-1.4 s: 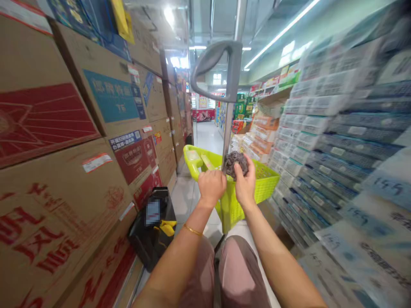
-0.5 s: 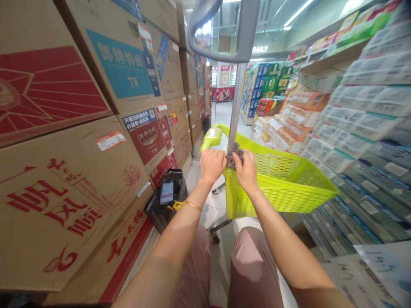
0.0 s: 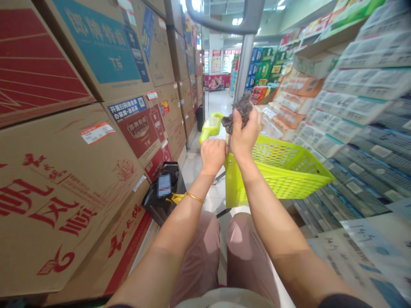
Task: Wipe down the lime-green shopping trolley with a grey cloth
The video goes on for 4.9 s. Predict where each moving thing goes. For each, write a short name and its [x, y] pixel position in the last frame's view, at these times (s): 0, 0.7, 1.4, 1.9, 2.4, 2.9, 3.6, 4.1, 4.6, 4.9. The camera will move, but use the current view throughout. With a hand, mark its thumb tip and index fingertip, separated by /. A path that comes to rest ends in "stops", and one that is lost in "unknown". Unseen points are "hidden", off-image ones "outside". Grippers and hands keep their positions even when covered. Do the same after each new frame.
lime-green shopping trolley: [262, 164] [260, 159] [256, 153] [254, 152] [255, 155] [252, 150] [251, 152] [249, 154] stops
grey cloth: [239, 113] [239, 121] [232, 137] [233, 129] [233, 155] [239, 154] [234, 155] [228, 155] [220, 153] [227, 156]
left hand: [226, 142]/[224, 149] [226, 145]/[224, 150] [223, 147]/[221, 152] [224, 146]/[221, 153] [222, 148]/[224, 149] [218, 145]/[218, 149] [216, 146]/[216, 149] [214, 146]/[214, 148] [211, 147]/[213, 148] [210, 150]/[211, 144]
right hand: [239, 113]/[244, 101] [239, 117]/[241, 111] [230, 137]/[232, 130] [231, 132]/[234, 122] [235, 162]/[232, 149] [241, 159]/[238, 148] [235, 161]/[234, 149] [231, 162]/[228, 149] [220, 159]/[217, 147] [229, 158]/[227, 148]

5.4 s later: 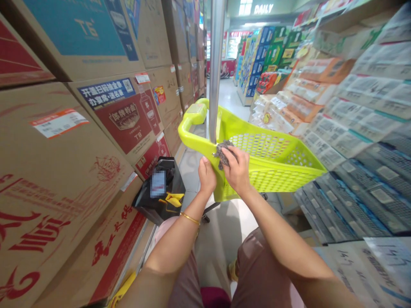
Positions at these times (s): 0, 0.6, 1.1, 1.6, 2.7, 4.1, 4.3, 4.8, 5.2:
lime-green shopping trolley: [250, 154] [243, 154] [244, 153] [245, 154] [247, 155] [243, 153] stops
grey cloth: [223, 152] [216, 174] [213, 156] [212, 166] [214, 154] [210, 171] [211, 167] stops
right hand: [225, 161]/[220, 149] [216, 179]/[211, 174] [214, 160]/[210, 154] [215, 169]/[209, 165] [216, 158]/[212, 153] [215, 177]/[210, 172] [215, 171]/[210, 166] stops

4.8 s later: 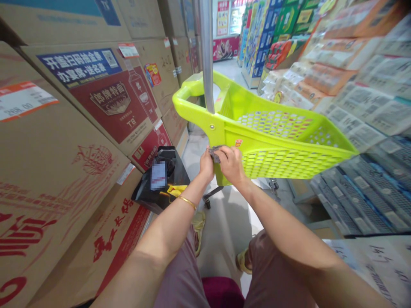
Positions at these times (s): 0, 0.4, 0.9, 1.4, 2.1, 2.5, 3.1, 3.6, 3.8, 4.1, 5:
grey cloth: [216, 154] [215, 155] [214, 152] [212, 146] [212, 162] [214, 146] [212, 158] [212, 159] [214, 162] [213, 159] [217, 151]
right hand: [219, 156]/[213, 152] [218, 158]/[212, 154] [217, 154]/[212, 150] [215, 150]/[210, 145] [215, 165]/[210, 160] [216, 151]/[212, 146] [216, 163]/[211, 158] [216, 164]/[211, 158] [217, 168]/[213, 163] [217, 161]/[213, 157] [218, 156]/[214, 152]

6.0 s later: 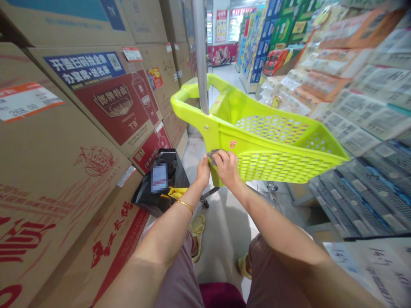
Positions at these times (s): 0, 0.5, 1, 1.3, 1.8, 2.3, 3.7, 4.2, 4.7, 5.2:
lime-green shopping trolley: [249, 136] [249, 135] [252, 134] [251, 134] [251, 134] [251, 135] [254, 136] [255, 135] [253, 131] [255, 128]
grey cloth: [213, 157] [213, 171] [214, 167] [215, 171] [218, 162] [214, 169] [218, 160] [216, 139] [219, 156] [220, 133]
left hand: [205, 155]/[213, 158] [205, 158]/[212, 163] [212, 167]/[215, 166] [211, 166]/[215, 169] [212, 167]/[217, 168] [209, 165]/[215, 168] [204, 143]/[215, 148] [204, 141]/[214, 144] [208, 133]/[211, 136] [212, 131]/[212, 131]
right hand: [215, 161]/[212, 156] [215, 176]/[212, 173] [216, 170]/[212, 165] [217, 175]/[213, 171] [218, 169]/[215, 164] [217, 174]/[213, 169] [221, 161]/[215, 158] [219, 143]/[214, 137] [222, 157]/[214, 152] [222, 137]/[220, 131]

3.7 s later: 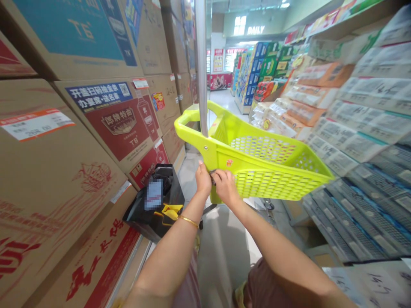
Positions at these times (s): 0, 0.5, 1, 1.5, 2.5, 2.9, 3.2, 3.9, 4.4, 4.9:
lime-green shopping trolley: [247, 156] [247, 155] [244, 152] [247, 149] [252, 145] [255, 145] [254, 145] [251, 146] [246, 150] [244, 150]
grey cloth: [214, 177] [212, 158] [214, 174] [215, 152] [226, 156] [237, 146] [233, 149] [232, 147] [248, 156] [233, 151]
left hand: [200, 161]/[211, 166] [201, 159]/[210, 162] [204, 153]/[207, 155] [208, 151]/[208, 150] [216, 148]/[209, 139] [229, 148]/[230, 142] [228, 149]/[230, 143] [229, 150]/[230, 144] [227, 150]/[230, 144] [225, 150]/[228, 143]
right hand: [216, 179]/[211, 175] [214, 162]/[210, 156] [217, 175]/[210, 170] [217, 157]/[215, 151] [230, 159]/[226, 151] [238, 149]/[236, 143] [237, 152]/[234, 144] [233, 150]/[231, 141] [251, 159]/[248, 150] [236, 154]/[234, 144]

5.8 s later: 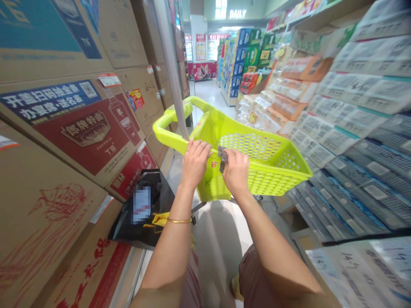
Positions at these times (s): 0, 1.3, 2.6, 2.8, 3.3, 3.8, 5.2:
grey cloth: [223, 157] [229, 162] [213, 166] [213, 175] [214, 175] [211, 168] [225, 173]
left hand: [211, 154]/[213, 148] [207, 164]/[211, 149] [207, 165]/[192, 156] [207, 165]/[193, 156] [206, 166]/[193, 156] [206, 166]/[193, 157] [216, 185]/[218, 180]
right hand: [228, 162]/[223, 150] [233, 171]/[227, 161] [216, 173]/[212, 167] [217, 175]/[212, 170] [217, 178]/[213, 172] [213, 170]/[210, 164] [229, 180]/[223, 175]

